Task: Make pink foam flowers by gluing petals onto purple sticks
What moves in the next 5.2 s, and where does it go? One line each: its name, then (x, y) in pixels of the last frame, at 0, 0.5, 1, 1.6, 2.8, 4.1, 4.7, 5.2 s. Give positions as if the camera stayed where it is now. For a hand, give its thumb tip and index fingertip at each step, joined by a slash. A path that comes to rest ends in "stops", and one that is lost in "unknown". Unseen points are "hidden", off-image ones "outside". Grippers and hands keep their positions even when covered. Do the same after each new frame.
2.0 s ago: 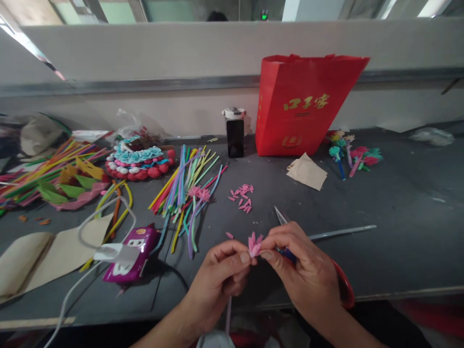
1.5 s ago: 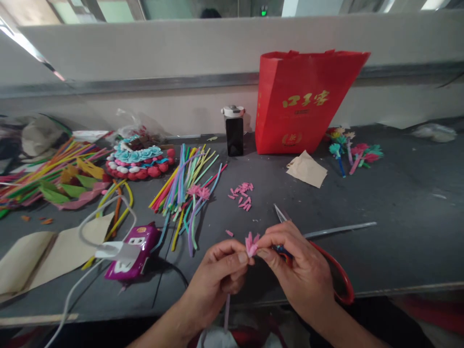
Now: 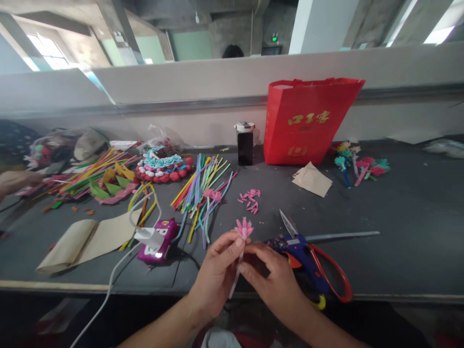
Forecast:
purple stick with pink foam flower: (240, 258) (238, 271) (211, 312) outside outside outside outside outside
left hand: (244, 242)/(244, 244) (240, 261)/(243, 265) (200, 286)/(201, 292) (211, 341)/outside (231, 345)/outside outside outside outside
right hand: (239, 263)/(237, 256) (236, 273)/(233, 288) (221, 340)/outside (268, 300)/(258, 275) (277, 324)/(265, 308) outside outside outside

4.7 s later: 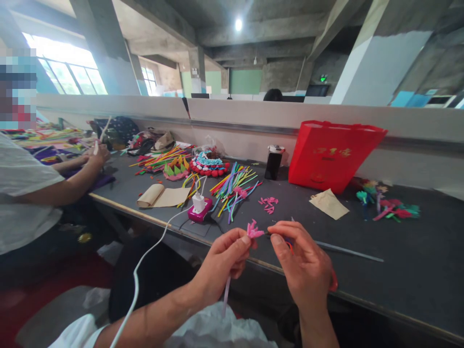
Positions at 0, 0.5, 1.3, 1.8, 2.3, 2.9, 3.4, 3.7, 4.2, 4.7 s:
purple stick with pink foam flower: (235, 265) (233, 267) (233, 259) (240, 251) (244, 264) (247, 265) (262, 271) (265, 271) (266, 270) (262, 270)
left hand: (253, 239)/(251, 250) (249, 234)/(250, 252) (244, 236)/(242, 242) (244, 230)/(244, 229) (246, 228)/(250, 233) (245, 231)/(251, 232) (242, 229)/(245, 232) (243, 231)/(241, 229) (240, 226)/(239, 243) (236, 225)/(237, 243)
right hand: (276, 240)/(271, 235) (277, 235)/(272, 234) (277, 235)/(272, 233) (241, 245)/(240, 247) (244, 250)/(242, 260) (248, 245)/(245, 255) (256, 241)/(256, 253) (258, 241)/(259, 254) (257, 240)/(259, 256) (255, 243)/(255, 258)

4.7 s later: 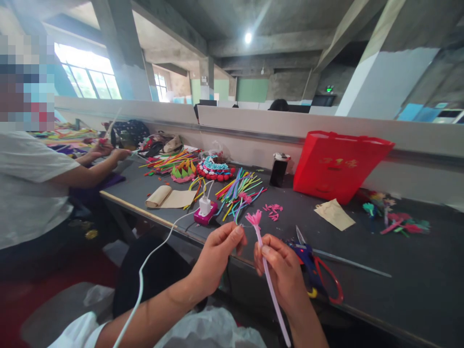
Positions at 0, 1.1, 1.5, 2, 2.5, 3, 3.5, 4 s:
purple stick with pink foam flower: (268, 274) (251, 259) (243, 244) (259, 225) (261, 217) (261, 219) (260, 221) (256, 233)
left hand: (244, 228)/(245, 245) (245, 239)/(247, 244) (232, 223)/(229, 237) (252, 210)/(257, 210) (251, 205)/(252, 209) (248, 202)/(243, 213) (247, 211)/(248, 215) (253, 223)/(254, 228)
right hand: (261, 246)/(261, 262) (248, 243)/(248, 256) (241, 234)/(243, 245) (260, 210)/(261, 220) (260, 209)/(262, 220) (260, 213)/(262, 222) (261, 213)/(262, 222) (258, 218)/(258, 228)

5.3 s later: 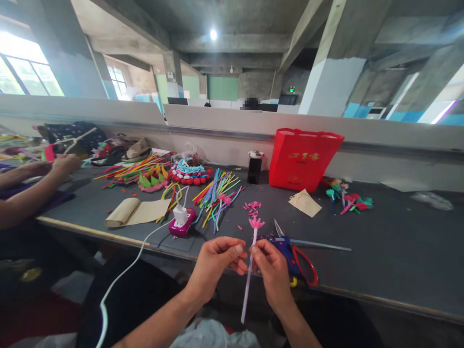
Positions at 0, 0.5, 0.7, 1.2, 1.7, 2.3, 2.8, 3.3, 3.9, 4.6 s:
purple stick with pink foam flower: (250, 267) (251, 263) (252, 262) (252, 260) (251, 260) (251, 260) (251, 260) (253, 259) (267, 251) hidden
left hand: (244, 247)/(245, 246) (244, 243)/(241, 249) (242, 242)/(242, 240) (244, 245)/(245, 242) (245, 243)/(239, 254) (239, 244)/(243, 242) (240, 246)/(242, 246) (245, 247)/(245, 251) (231, 223)/(250, 233) (242, 245)/(249, 261)
right hand: (253, 247)/(252, 257) (254, 248)/(253, 257) (254, 248)/(254, 256) (254, 248)/(253, 255) (253, 248)/(253, 256) (254, 248)/(252, 256) (253, 249)/(253, 256) (256, 248)/(255, 255) (264, 241)/(262, 242) unknown

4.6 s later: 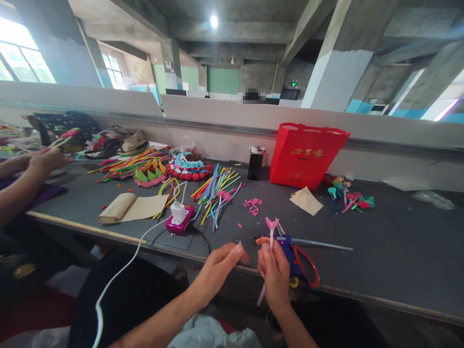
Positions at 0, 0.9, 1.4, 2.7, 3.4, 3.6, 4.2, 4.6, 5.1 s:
purple stick with pink foam flower: hidden (255, 242) (240, 223) (241, 198) stops
blue hot glue gun: (288, 248) (288, 248) (288, 248) (285, 216) (291, 210) (290, 206) (273, 184) (270, 198) (269, 200)
left hand: (243, 246)/(249, 262) (254, 234)/(252, 238) (244, 205)/(243, 211) (247, 187)/(244, 190) (245, 185)/(246, 189) (245, 184)/(246, 189) (242, 183)/(243, 189) stops

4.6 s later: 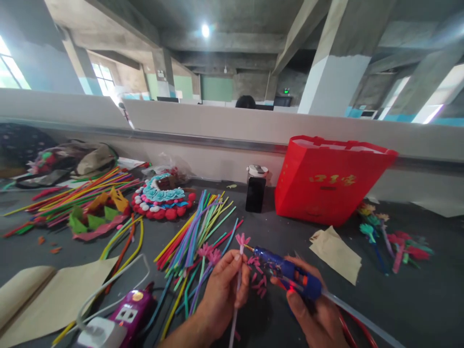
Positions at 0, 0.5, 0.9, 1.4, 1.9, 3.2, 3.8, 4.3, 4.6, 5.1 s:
purple stick with pink foam flower: (239, 285) (238, 286) (239, 288) (239, 290) (239, 291) (239, 291) (239, 292) (237, 293) stops
blue hot glue gun: (291, 276) (289, 276) (289, 274) (288, 272) (288, 272) (288, 273) (290, 276) (293, 265) (296, 262) (328, 267)
right hand: (289, 290)/(288, 263) (286, 291)/(285, 269) (287, 290)/(286, 269) (286, 288)/(286, 268) (287, 287)/(285, 268) (287, 287)/(286, 269) (287, 290)/(286, 273) (293, 280)/(283, 276) (295, 255)/(290, 264) (319, 255)/(321, 266)

